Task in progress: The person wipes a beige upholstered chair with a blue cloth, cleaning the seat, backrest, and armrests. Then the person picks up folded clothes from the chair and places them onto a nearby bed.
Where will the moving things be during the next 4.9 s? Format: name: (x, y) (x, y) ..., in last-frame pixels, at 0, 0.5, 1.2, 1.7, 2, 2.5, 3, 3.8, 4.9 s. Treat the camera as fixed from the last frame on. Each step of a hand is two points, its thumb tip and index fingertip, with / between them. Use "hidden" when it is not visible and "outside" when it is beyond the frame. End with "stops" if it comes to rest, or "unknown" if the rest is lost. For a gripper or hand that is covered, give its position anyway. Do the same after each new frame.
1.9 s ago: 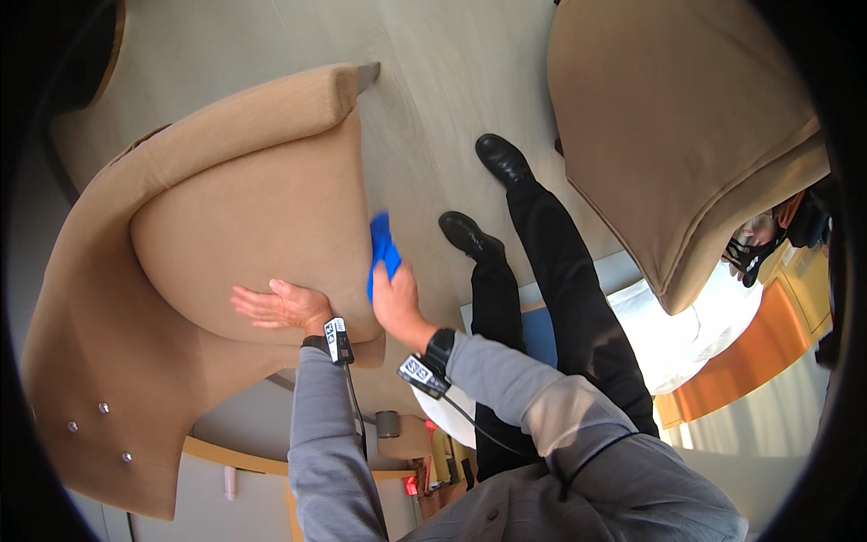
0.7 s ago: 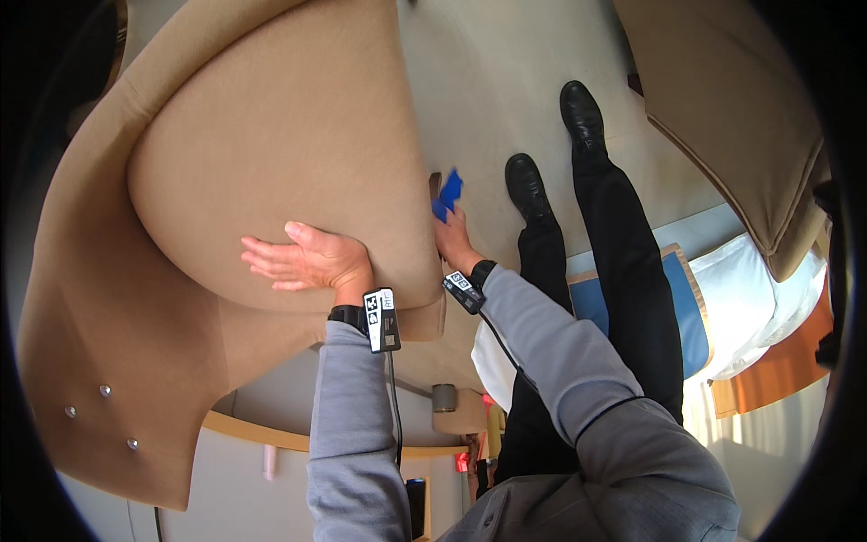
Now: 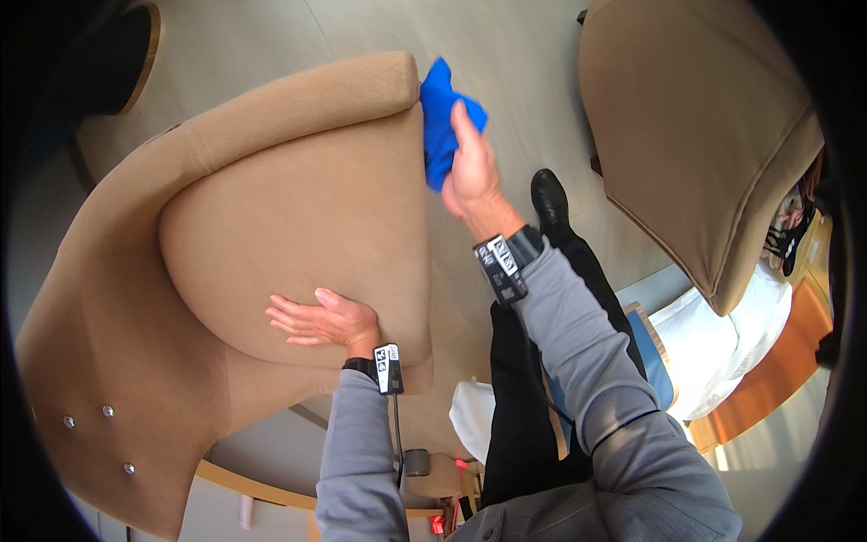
blue cleaning cloth: (440, 119) (416, 35) hidden (733, 225) (726, 241) (721, 229) (710, 270) (712, 213) (733, 122)
black and white striped top: (783, 247) (783, 247) (783, 247) (783, 247) (783, 247) (783, 247) (783, 247) (769, 189) (763, 190)
left hand: (317, 287)/(271, 299) (326, 289)/(278, 300) (309, 279)/(269, 290) (322, 282)/(276, 275) (477, 346)/(452, 325) (555, 359)/(534, 345) (700, 317)/(662, 303) (719, 222)/(700, 213) (724, 163)/(732, 143)
right hand: (456, 114)/(425, 109) (430, 33)/(407, 41) (797, 176)/(806, 149) (716, 267)/(736, 243) (701, 285)/(726, 264) (697, 273)/(731, 237) (696, 323)/(691, 292) (734, 208)/(722, 212) (740, 221)/(732, 230)

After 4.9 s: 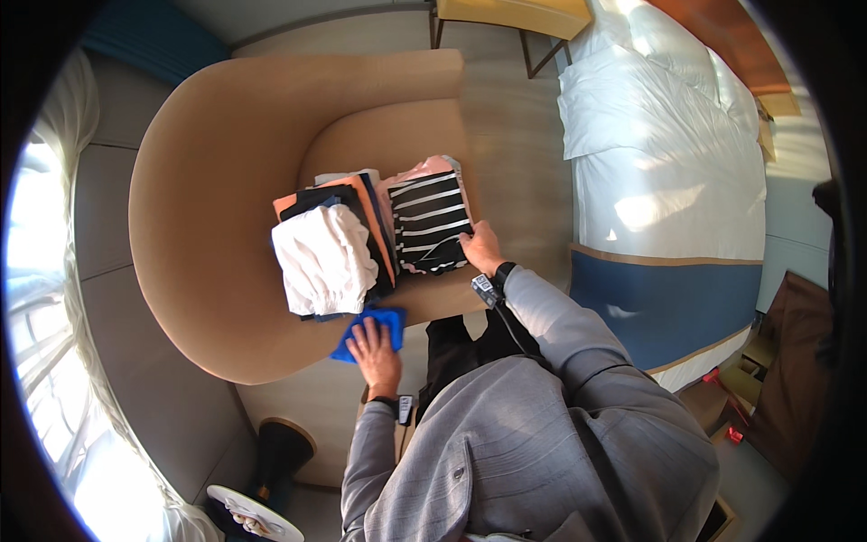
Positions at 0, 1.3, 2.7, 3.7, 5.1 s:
blue cleaning cloth: (374, 329) (428, 306) (418, 331) (408, 348) (416, 330)
black and white striped top: (431, 221) (649, 233) (634, 233) stops
peach pink garment: (427, 167) (427, 167) (467, 210) (694, 234) (694, 234)
light green garment: hidden hidden (406, 242) (426, 209) (679, 270)
left hand: (389, 346)/(385, 325) (426, 310)/(413, 308) (422, 337)/(412, 343) (410, 355)/(405, 362) (415, 338)/(407, 343)
right hand: (461, 234)/(473, 231) (669, 259)/(659, 267) (492, 239)/(487, 250) (430, 249)/(430, 248) (508, 247)/(508, 244)

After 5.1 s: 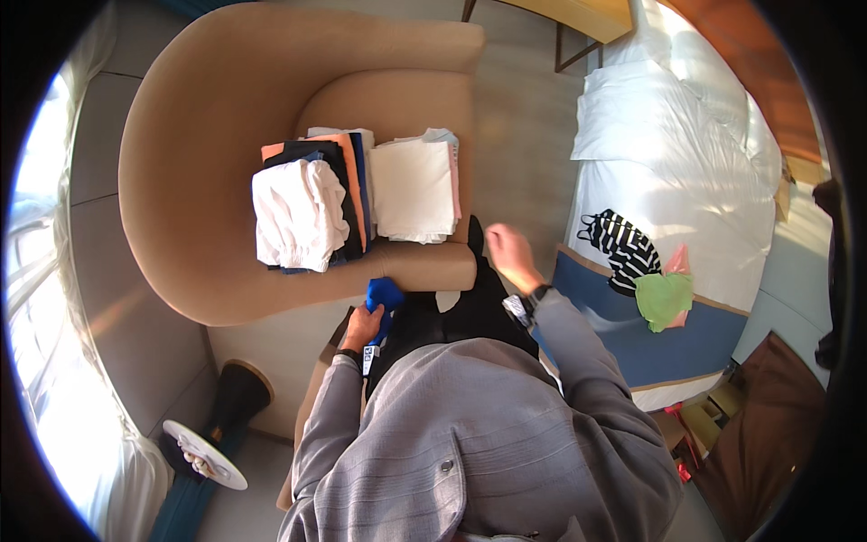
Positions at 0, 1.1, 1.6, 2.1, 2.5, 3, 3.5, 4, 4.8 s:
blue cleaning cloth: (383, 298) (385, 299) (394, 287) (369, 315) (364, 321) (378, 286) (388, 285) (391, 291) (375, 317)
cream folded garment: (413, 190) (469, 201) (719, 320) (690, 316) stops
pink ribbed garment: hidden (420, 183) (420, 183) (420, 183) (435, 180) (567, 243) (709, 279) (638, 251) (638, 251)
white T-shirt with black lettering: hidden (395, 185) (395, 185) (395, 185) (395, 185) (395, 185) (395, 185) (395, 185) (417, 186)
left hand: (381, 306)/(373, 309) (387, 308)/(377, 312) (399, 292)/(387, 292) (368, 326)/(363, 330) (367, 331)/(364, 336) (379, 294)/(367, 294) (393, 288)/(379, 287) (391, 300)/(380, 302) (375, 325)/(368, 330)
right hand: (490, 234)/(491, 231) (539, 224)/(536, 223) (696, 316)/(693, 312) (441, 220)/(440, 215) (430, 212)/(432, 211) (590, 221)/(581, 222) (733, 346)/(731, 343) (530, 250)/(529, 252) (453, 202)/(457, 203)

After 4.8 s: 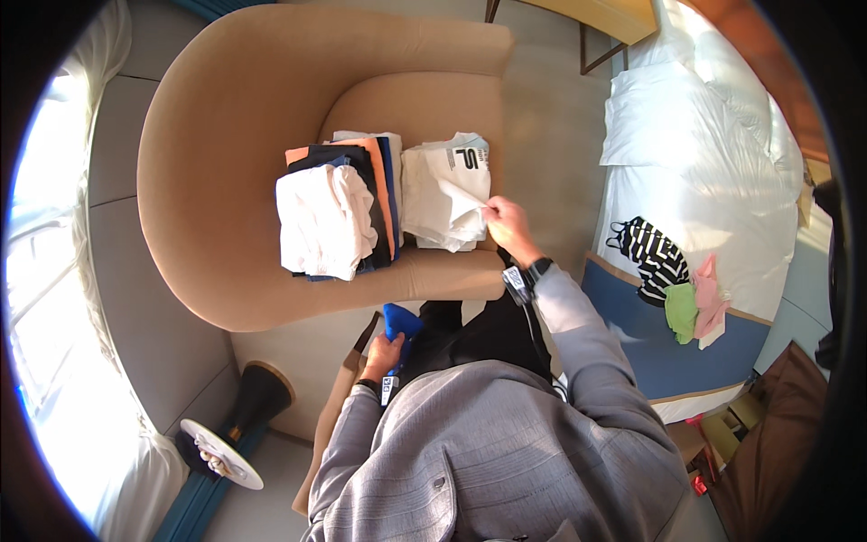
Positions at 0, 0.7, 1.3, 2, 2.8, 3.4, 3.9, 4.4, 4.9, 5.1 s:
blue cleaning cloth: (401, 324) (424, 290) (420, 301) (402, 333) (416, 314) (419, 311) (408, 337) (421, 318) (426, 311) (423, 311)
white T-shirt with black lettering: (446, 192) (652, 286) (680, 284) stops
plain off-white garment: hidden (443, 192) (443, 192) (445, 189) (511, 220) (702, 293) stops
light blue denim shorts: hidden hidden hidden hidden (448, 186) (448, 186) (446, 186) (548, 161) (715, 210) (715, 210)
left hand: (401, 333)/(394, 337) (427, 297)/(412, 294) (419, 314)/(409, 314) (405, 346)/(399, 350) (417, 325)/(407, 328) (417, 323)/(408, 324) (410, 349)/(404, 353) (424, 326)/(416, 328) (430, 318)/(420, 319) (422, 321)/(412, 325)
right hand: (483, 209)/(487, 210) (714, 308)/(711, 300) (536, 251)/(536, 251) (428, 219)/(429, 218) (599, 243)/(600, 237) (543, 255)/(544, 254) (447, 230)/(446, 226) (607, 192)/(612, 185) (673, 263)/(671, 273) (567, 243)/(567, 247)

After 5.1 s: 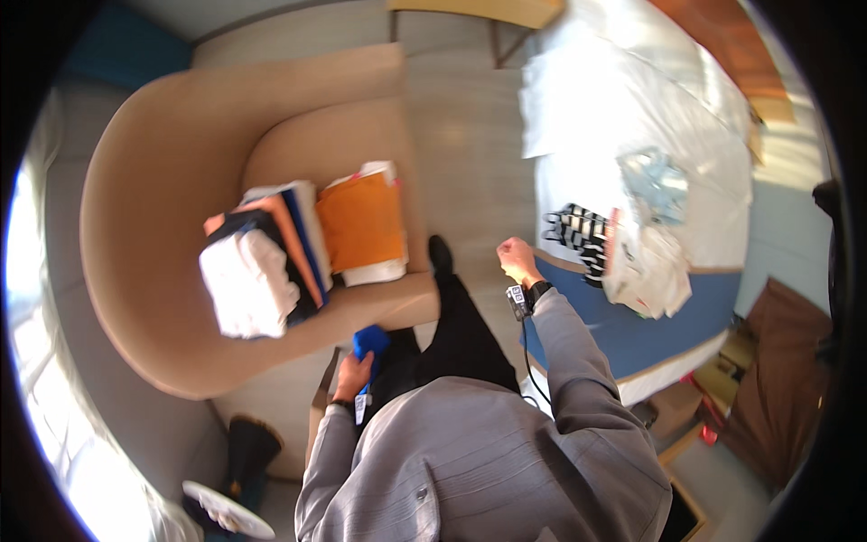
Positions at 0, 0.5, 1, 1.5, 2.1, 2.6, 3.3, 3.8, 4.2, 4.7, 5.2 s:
blue cleaning cloth: (370, 343) (360, 363) (360, 364) (363, 338) (367, 328) (360, 342) (363, 365) (368, 340) (376, 332) (361, 357) (369, 359)
orange long-sleeved top: (362, 222) (362, 222) (357, 216) (377, 260) (652, 246) (617, 211) stops
cream top with colorful shapes: hidden hidden hidden (372, 220) (372, 220) (372, 220) (352, 230) (443, 232) (645, 260) (636, 271) (636, 271)
white folded garment: hidden hidden hidden hidden (373, 272) (373, 272) (373, 272) (373, 272) (373, 272) (372, 225) (370, 224)
left hand: (371, 353)/(364, 358) (366, 376)/(363, 382) (365, 377)/(363, 382) (366, 348)/(357, 350) (372, 332)/(361, 335) (362, 356)/(357, 358) (369, 378)/(366, 383) (373, 347)/(365, 351) (381, 340)/(373, 343) (363, 372)/(360, 376) (373, 373)/(369, 379)
right hand: (500, 247)/(501, 251) (359, 259)/(357, 252) (366, 251)/(365, 248) (439, 272)/(447, 264) (692, 306)/(689, 318) (434, 251)/(438, 252) (383, 246)/(383, 246) (545, 235)/(536, 230) (669, 287)/(664, 290) (407, 265)/(417, 271) (395, 270)/(398, 267)

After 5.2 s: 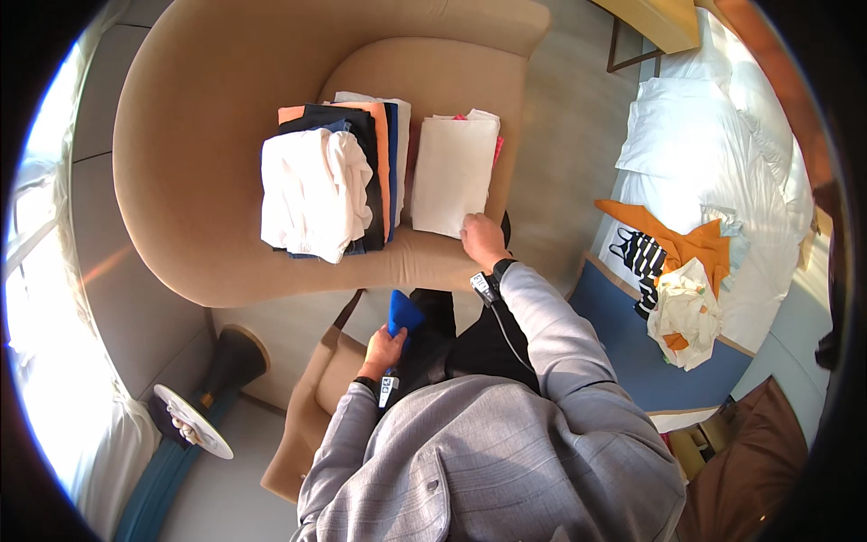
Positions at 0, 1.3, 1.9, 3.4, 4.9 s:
blue cleaning cloth: (404, 313) (411, 303) (420, 288) (402, 318) (418, 329)
white folded garment: (454, 173) (495, 186) (601, 238) (690, 283) (690, 283)
red checked garment: (499, 146) (499, 146) (499, 146) (454, 170) (682, 319)
left hand: (404, 329)/(396, 333) (411, 317)/(402, 320) (423, 295)/(407, 295) (403, 332)/(398, 337) (420, 342)/(417, 347)
right hand: (464, 229)/(468, 227) (546, 211)/(539, 208) (671, 277)/(669, 270) (469, 185)/(477, 186) (433, 214)/(436, 215)

